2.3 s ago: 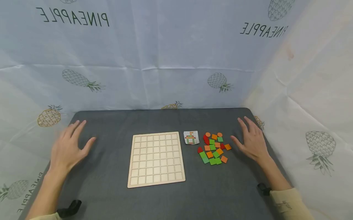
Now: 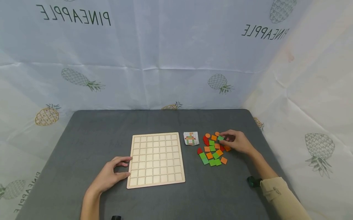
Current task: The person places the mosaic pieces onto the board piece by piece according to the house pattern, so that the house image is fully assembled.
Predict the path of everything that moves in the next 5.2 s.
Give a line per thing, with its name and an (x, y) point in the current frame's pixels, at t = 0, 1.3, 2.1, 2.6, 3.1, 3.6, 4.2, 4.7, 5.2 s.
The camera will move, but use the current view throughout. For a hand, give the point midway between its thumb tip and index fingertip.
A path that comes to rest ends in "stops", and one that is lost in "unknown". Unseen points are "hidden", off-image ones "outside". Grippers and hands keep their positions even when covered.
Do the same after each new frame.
mint green square tile: (221, 138) (181, 147) (155, 154) (143, 160) (142, 162) stops
right hand: (222, 141) (179, 149) (152, 157) (140, 164) (138, 166) (138, 168) (142, 164) (156, 155) (170, 149)

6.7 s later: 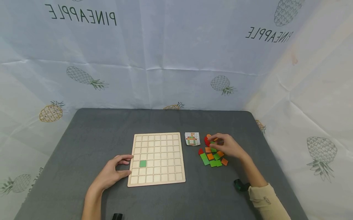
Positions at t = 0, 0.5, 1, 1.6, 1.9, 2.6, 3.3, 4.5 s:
lime green square tile: (213, 144) (213, 144) (213, 144) (212, 142) (212, 142) (212, 142) (202, 142) (169, 150)
right hand: (210, 145) (214, 145) (214, 144) (214, 144) (214, 145) (213, 145) (202, 145) (167, 153)

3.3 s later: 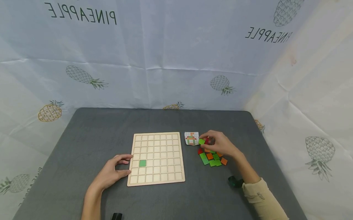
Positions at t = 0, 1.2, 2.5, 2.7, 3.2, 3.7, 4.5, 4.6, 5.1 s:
lime green square tile: (202, 142) (169, 150) (142, 169) stops
right hand: (201, 145) (167, 153) (139, 174) (138, 174) (142, 174) (150, 165) (172, 153) (175, 152) (195, 146)

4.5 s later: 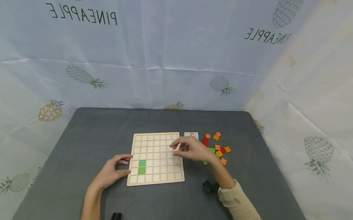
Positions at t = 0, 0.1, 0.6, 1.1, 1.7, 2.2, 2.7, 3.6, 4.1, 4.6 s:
lime green square tile: (212, 150) (212, 150) (212, 150) (212, 150) (212, 150) (212, 149) (211, 148) (202, 144) (191, 144) (176, 148)
right hand: (172, 153) (175, 152) (194, 146) (208, 148) (212, 152) (211, 151) (211, 151) (201, 146) (190, 147) (173, 151)

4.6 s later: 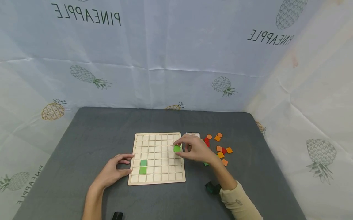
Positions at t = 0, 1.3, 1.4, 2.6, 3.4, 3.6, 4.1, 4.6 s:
lime green square tile: (177, 149) (142, 173) (141, 175) stops
right hand: (175, 152) (138, 178) (137, 179) (139, 182) (153, 167) (160, 162) (179, 153) (198, 143)

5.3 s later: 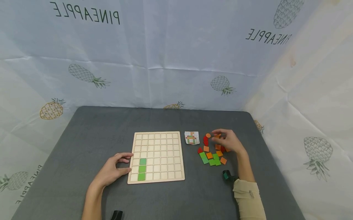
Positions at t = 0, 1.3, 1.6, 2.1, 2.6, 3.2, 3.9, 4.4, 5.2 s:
orange square tile: (216, 136) (216, 139) (216, 139) (216, 139) (212, 136) (195, 139) (173, 149) (159, 160) (150, 175)
right hand: (213, 138) (216, 140) (216, 141) (217, 140) (212, 138) (194, 142) (172, 153) (157, 164) (146, 180)

